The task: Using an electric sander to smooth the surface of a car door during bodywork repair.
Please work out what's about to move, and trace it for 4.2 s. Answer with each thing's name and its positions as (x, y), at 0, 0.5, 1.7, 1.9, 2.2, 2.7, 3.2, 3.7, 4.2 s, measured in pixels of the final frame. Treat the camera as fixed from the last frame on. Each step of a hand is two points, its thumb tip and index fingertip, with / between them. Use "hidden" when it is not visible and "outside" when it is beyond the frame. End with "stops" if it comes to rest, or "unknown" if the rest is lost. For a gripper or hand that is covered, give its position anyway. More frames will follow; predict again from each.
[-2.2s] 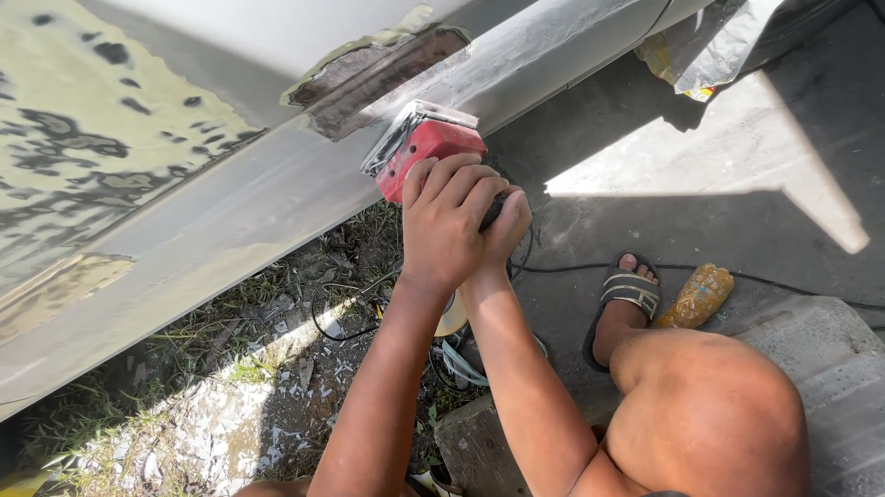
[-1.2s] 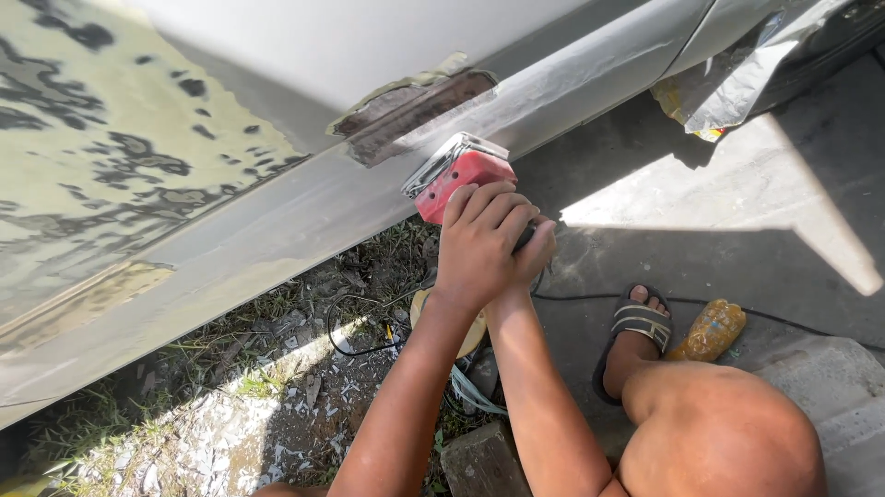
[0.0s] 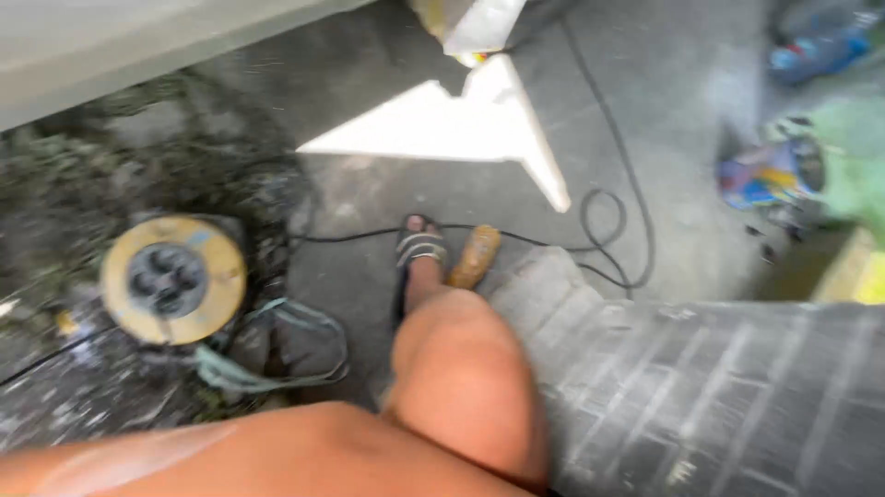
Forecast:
red electric palm sander: outside outside (207, 144) (191, 134) (179, 146) (200, 171) (231, 159) (266, 154) (204, 193)

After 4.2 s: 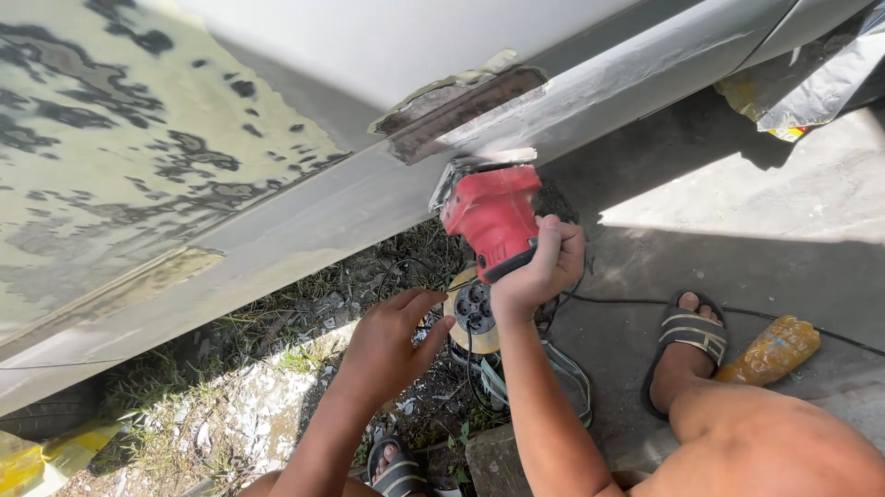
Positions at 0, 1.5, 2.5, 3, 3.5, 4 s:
red electric palm sander: (494, 211) (559, 175) (569, 186) (557, 180) (481, 210) (498, 209)
left hand: (448, 320)/(448, 299) (456, 307)/(459, 285) (461, 309)/(464, 288) stops
right hand: (554, 213)/(542, 242) (636, 183)/(607, 187) (642, 191)/(613, 197) (628, 189)/(600, 190) (532, 220)/(522, 232) (552, 218)/(538, 232)

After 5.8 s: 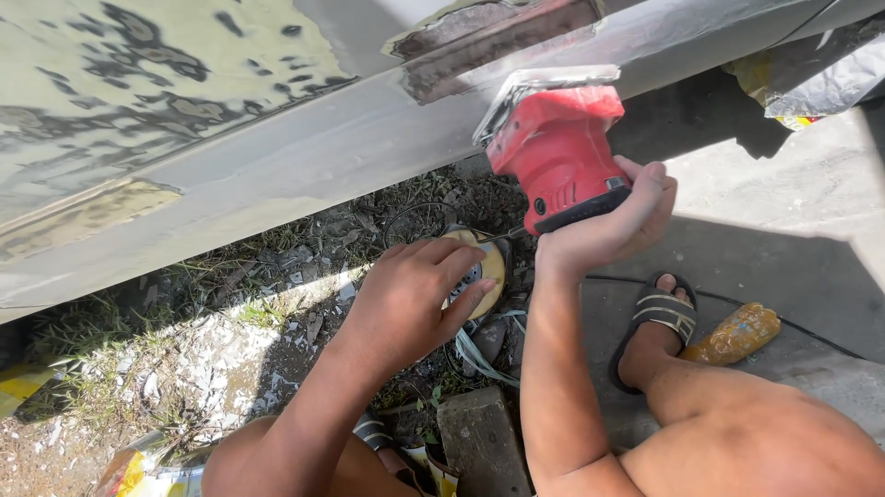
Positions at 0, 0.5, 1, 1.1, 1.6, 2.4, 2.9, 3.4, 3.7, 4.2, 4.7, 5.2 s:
red electric palm sander: (559, 150) (506, 170) (602, 148) (578, 155) (604, 133) (592, 140) (504, 161) (589, 148) (532, 162) (615, 131) (530, 142) (612, 127)
right hand: (658, 168)/(620, 165) (571, 189)/(546, 188) (698, 170)/(653, 160) (666, 179)/(625, 168) (707, 151)/(664, 147) (693, 168)/(651, 158) (565, 185)/(540, 185) (682, 174)/(643, 164) (604, 193)/(574, 185) (712, 164)/(670, 146) (604, 178)/(570, 167) (726, 146)/(675, 139)

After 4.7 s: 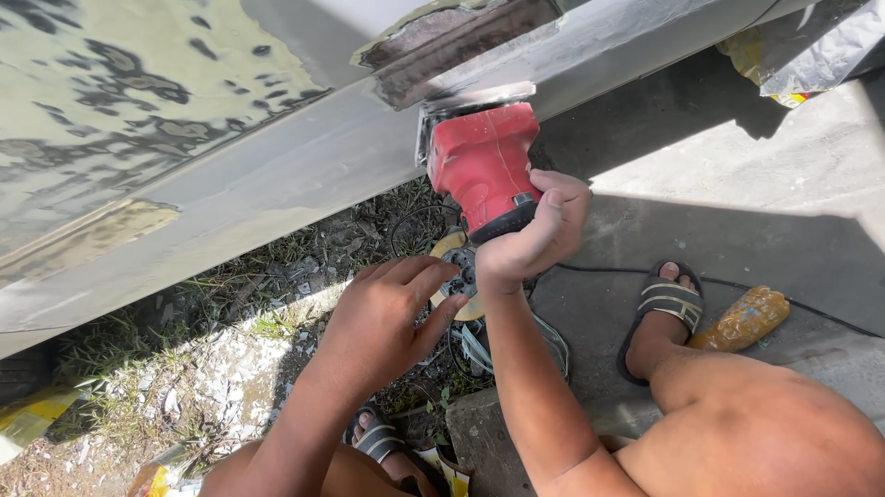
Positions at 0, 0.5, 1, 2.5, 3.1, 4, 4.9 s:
red electric palm sander: (485, 162) (566, 142) (490, 174) (459, 189) (473, 165) (469, 173) (455, 197)
left hand: (455, 296)/(459, 268) (450, 299)/(453, 271) (453, 298)/(459, 271) (457, 257)/(440, 241) (486, 236)/(453, 235) (480, 249)/(443, 245) (464, 264)/(429, 251)
right hand: (558, 192)/(527, 183) (674, 155)/(627, 150) (555, 201)/(530, 191) (526, 205)/(514, 206) (555, 176)/(530, 174) (504, 189)/(513, 169) (499, 220)/(495, 212)

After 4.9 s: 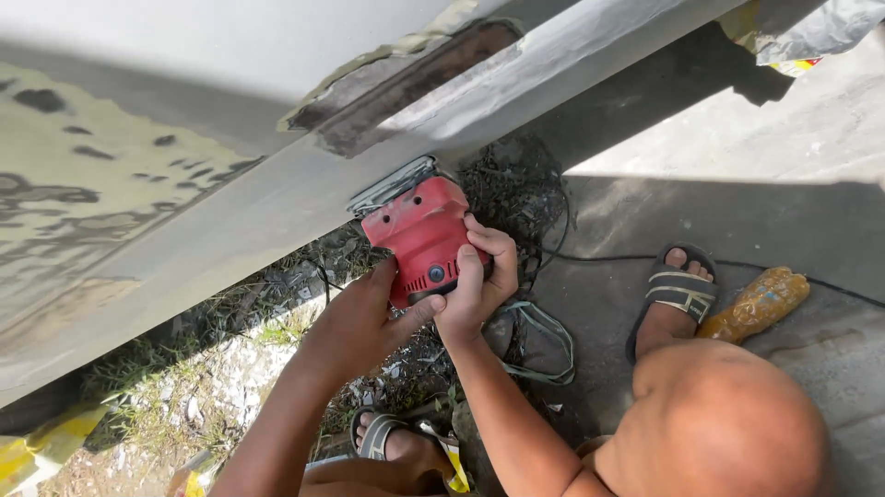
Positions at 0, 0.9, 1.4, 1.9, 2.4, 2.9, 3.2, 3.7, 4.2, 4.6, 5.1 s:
red electric palm sander: (422, 232) (440, 217) (423, 226) (481, 196) (446, 221) (499, 191) (444, 226) (403, 234) (506, 192) (452, 228) (430, 235)
left hand: (437, 307)/(400, 288) (465, 293)/(414, 287) (443, 300)/(396, 290) (499, 278)/(448, 267) (462, 298)/(415, 291) (519, 269)/(465, 266) (463, 303)/(416, 295) (427, 308)/(384, 302) (526, 271)/(470, 265) (472, 304)/(423, 295) (450, 307)/(403, 302)
right hand: (471, 254)/(466, 244) (492, 246)/(493, 241) (470, 251)/(472, 251) (544, 220)/(544, 220) (502, 244)/(505, 249) (561, 213)/(561, 216) (502, 244)/(506, 251) (452, 256)/(457, 264) (573, 213)/(574, 216) (506, 248)/(511, 254) (483, 259)/(490, 267)

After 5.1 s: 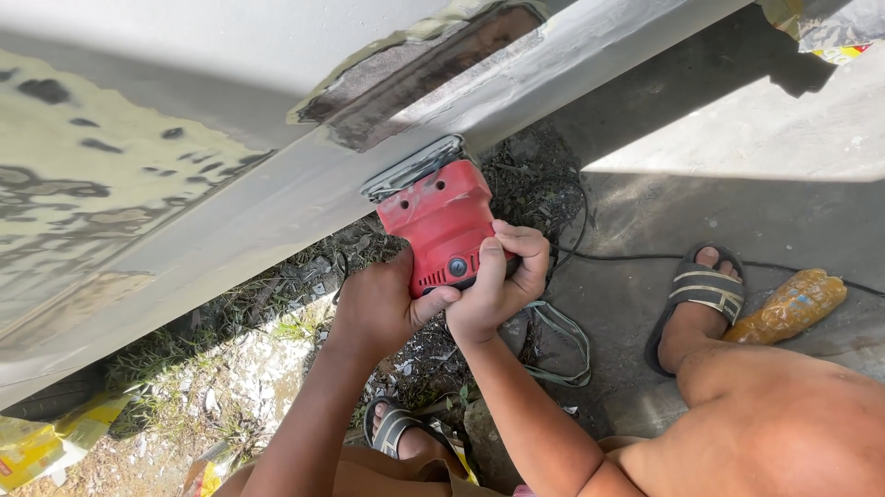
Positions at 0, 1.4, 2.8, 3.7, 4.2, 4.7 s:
red electric palm sander: (438, 217) (490, 177) (486, 197) (503, 210) (502, 192) (456, 225)
left hand: (457, 291)/(411, 285) (481, 279)/(454, 230) (491, 281)/(453, 259) unknown
right hand: (492, 241)/(499, 249) (556, 197)/(560, 204) (549, 219)/(551, 226) (570, 233)/(571, 235) (575, 209)/(576, 214) (519, 251)/(522, 246)

